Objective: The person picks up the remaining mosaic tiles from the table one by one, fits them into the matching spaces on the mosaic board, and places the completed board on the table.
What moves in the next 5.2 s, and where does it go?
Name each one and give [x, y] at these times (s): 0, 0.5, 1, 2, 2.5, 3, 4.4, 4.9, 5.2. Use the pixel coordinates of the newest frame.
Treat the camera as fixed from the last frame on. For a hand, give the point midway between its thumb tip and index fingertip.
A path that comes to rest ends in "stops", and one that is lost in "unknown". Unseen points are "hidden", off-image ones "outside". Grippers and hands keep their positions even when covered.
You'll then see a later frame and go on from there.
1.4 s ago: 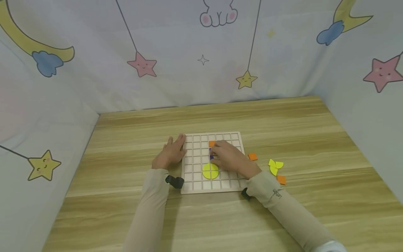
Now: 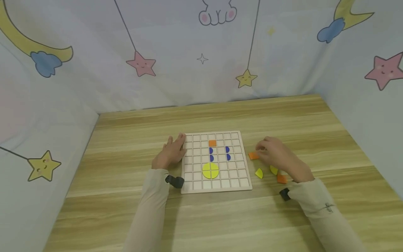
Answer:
yellow quarter-circle tile: [259, 174] [259, 174] [258, 172] [250, 161] [239, 156] [230, 159] [224, 166] stops
right hand: [252, 153] [259, 165] [255, 173] [246, 161] [235, 156] [225, 159] [221, 165] [222, 161] [230, 156]

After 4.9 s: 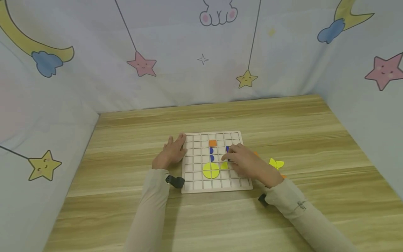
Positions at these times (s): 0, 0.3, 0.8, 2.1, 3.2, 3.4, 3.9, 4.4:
yellow quarter-circle tile: [273, 162] hidden hidden [269, 161] [267, 157] [265, 155] [258, 154] [250, 155]
right hand: [223, 161] [231, 156] [252, 150] [265, 161] [262, 157] [261, 156] [254, 155] [245, 155]

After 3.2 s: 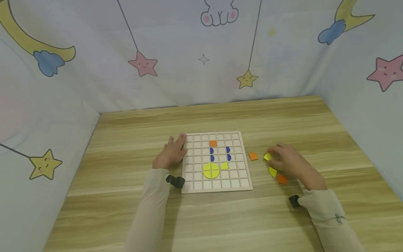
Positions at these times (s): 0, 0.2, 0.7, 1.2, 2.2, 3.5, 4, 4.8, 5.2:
yellow quarter-circle tile: [268, 157] [265, 156] [259, 154] [250, 155] [234, 165] stops
right hand: [263, 158] [261, 156] [254, 155] [245, 156] [230, 165] [234, 161] [252, 156] [269, 170] [271, 172]

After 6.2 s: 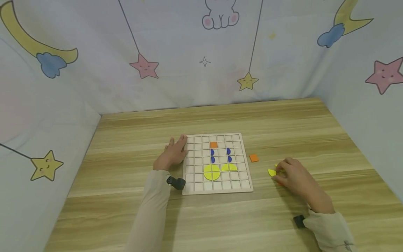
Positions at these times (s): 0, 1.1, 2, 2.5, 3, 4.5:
yellow quarter-circle tile: [272, 172] [251, 162] [234, 169] [227, 174] stops
right hand: [269, 174] [250, 164] [233, 170] [227, 175] stops

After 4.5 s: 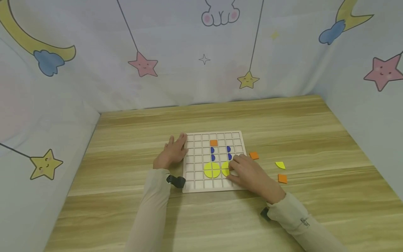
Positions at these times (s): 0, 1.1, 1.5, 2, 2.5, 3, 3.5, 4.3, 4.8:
yellow quarter-circle tile: [281, 165] [281, 165] [281, 165] [281, 165] [281, 165] [281, 165] [279, 164] [279, 164] [272, 161]
right hand: [224, 173] [224, 173] [224, 172] [230, 169] [247, 163] [266, 161] [276, 163] [275, 164] [269, 161]

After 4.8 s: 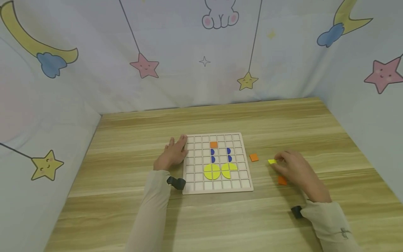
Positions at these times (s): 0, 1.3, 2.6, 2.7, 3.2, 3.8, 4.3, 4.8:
yellow quarter-circle tile: [272, 162] [246, 166] [236, 174] stops
right hand: [269, 162] [242, 167] [232, 175] [232, 175] [231, 175] [231, 174] [231, 174] [236, 168]

